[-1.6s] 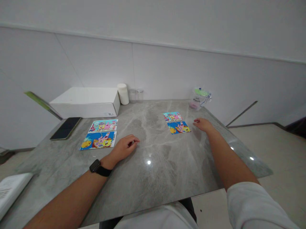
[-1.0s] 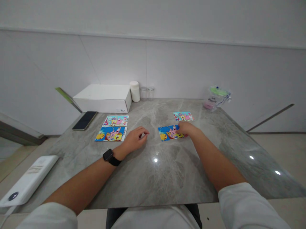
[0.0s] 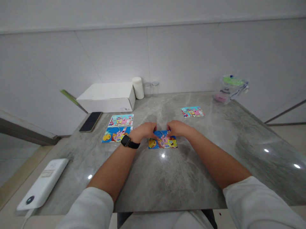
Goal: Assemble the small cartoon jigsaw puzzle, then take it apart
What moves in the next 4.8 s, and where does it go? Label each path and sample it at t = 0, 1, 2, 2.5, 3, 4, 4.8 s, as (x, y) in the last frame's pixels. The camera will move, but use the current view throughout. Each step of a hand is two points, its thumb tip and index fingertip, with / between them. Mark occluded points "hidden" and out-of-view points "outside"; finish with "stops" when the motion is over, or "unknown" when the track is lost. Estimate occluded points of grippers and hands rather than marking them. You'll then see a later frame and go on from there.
left hand: (157, 139)/(156, 132) (161, 136)/(160, 133) (159, 130)/(157, 129) (162, 126)/(162, 125) (156, 125)/(155, 127) (161, 135)/(161, 135) (162, 131)/(163, 129)
right hand: (168, 137)/(168, 132) (168, 133)/(167, 132) (166, 128)/(164, 124) (165, 127)/(162, 120) (167, 126)/(164, 123) (166, 134)/(164, 134) (167, 131)/(165, 131)

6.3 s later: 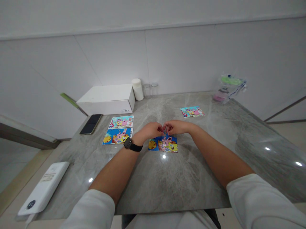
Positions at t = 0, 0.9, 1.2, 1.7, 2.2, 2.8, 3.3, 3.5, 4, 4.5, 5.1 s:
left hand: (164, 135)/(162, 134) (167, 141)/(164, 141) (167, 140)/(164, 142) (165, 138)/(164, 140) (164, 136)/(163, 136) (163, 138)/(164, 137) (163, 138)/(164, 137) (161, 131)/(162, 131) (161, 129)/(161, 127) (157, 125)/(158, 122) (148, 132)/(149, 132)
right hand: (169, 135)/(164, 132) (169, 136)/(164, 133) (169, 136)/(163, 132) (169, 131)/(165, 128) (165, 139)/(167, 138) (167, 142)/(168, 141) (169, 144)/(169, 142) (169, 143)/(169, 142) (164, 129)/(164, 129) (168, 126)/(166, 126) (158, 134)/(156, 133)

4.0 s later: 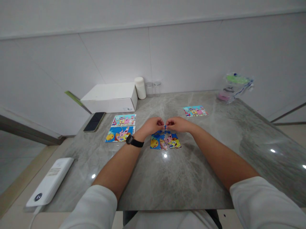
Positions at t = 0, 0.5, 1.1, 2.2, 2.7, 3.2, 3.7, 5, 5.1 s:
left hand: (163, 128)/(163, 126) (159, 123)/(160, 121) (150, 130)/(151, 130) (152, 138)/(153, 136) (152, 136)/(154, 135) (152, 139)/(153, 136) (154, 137)/(154, 136) (152, 138)/(153, 135) (152, 140)/(153, 137)
right hand: (167, 128)/(167, 128) (170, 125)/(169, 125) (160, 133)/(158, 132) (161, 138)/(158, 135) (161, 139)/(158, 138) (161, 135)/(159, 135) (161, 134)/(159, 135) (162, 136)/(161, 135) (163, 138)/(161, 137)

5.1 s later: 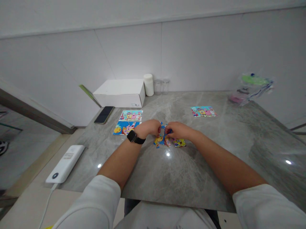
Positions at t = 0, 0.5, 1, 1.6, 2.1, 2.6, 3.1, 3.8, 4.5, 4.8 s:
small blue cartoon jigsaw puzzle: (168, 139) (169, 138) (169, 138) (169, 138) (169, 137) (170, 137) (169, 137) (169, 136) (161, 137) (160, 139)
left hand: (157, 136)/(158, 134) (156, 131)/(156, 130) (156, 132)/(158, 130) (158, 133)/(158, 134) (160, 129)/(160, 130) (163, 127)/(162, 129) (161, 126)/(161, 129) (159, 125)/(159, 122) (154, 140)/(155, 138) (155, 137)/(156, 136)
right hand: (168, 136)/(166, 135) (168, 131)/(166, 132) (168, 129)/(167, 129) (168, 128)/(167, 128) (169, 126)/(168, 127) (166, 125)/(166, 127) (166, 124)/(164, 124) (171, 123)/(170, 122) (160, 138)/(157, 138) (158, 136)/(158, 137)

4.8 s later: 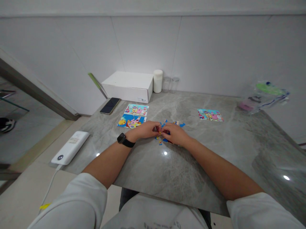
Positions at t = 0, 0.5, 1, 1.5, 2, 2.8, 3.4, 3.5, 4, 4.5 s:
small blue cartoon jigsaw puzzle: (163, 136) (168, 138) (169, 139) (167, 134) (169, 130) (172, 131) (171, 134) (171, 135) (169, 130) (168, 130)
left hand: (159, 134)/(160, 133) (162, 134)/(161, 131) (164, 140)/(162, 136) (161, 139)/(163, 138) (164, 141)/(166, 140) (170, 141)/(170, 136) (164, 131)/(165, 131) (163, 130)/(165, 130) (164, 140)/(162, 138) (161, 140)/(161, 139)
right hand: (162, 134)/(161, 134) (169, 135)/(166, 132) (168, 133)/(167, 133) (168, 142)/(167, 139) (171, 141)/(170, 140) (176, 135)/(174, 136) (179, 131)/(175, 131) (178, 130)/(175, 130) (166, 142)/(165, 139) (167, 141)/(166, 139)

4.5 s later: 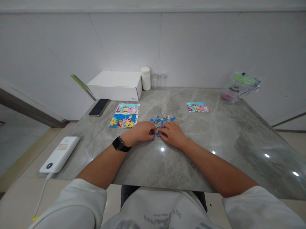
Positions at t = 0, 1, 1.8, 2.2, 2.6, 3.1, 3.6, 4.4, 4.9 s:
small blue cartoon jigsaw puzzle: (160, 125) (170, 127) (169, 125) (169, 126) (169, 126) (167, 128) (161, 128) stops
left hand: (154, 135)/(154, 134) (163, 131)/(165, 128) (168, 137)/(167, 136) (166, 133)/(164, 133) (165, 133)/(165, 131) (162, 124)/(162, 124) (158, 119)/(158, 121) (161, 124)/(161, 123) (159, 123)/(159, 123)
right hand: (160, 135)/(159, 133) (177, 132)/(176, 129) (176, 133)/(175, 134) (175, 136)/(174, 136) (175, 136)/(173, 136) (175, 137)/(173, 137) (162, 124)/(162, 126) (164, 125)/(163, 124) (165, 124)/(164, 123)

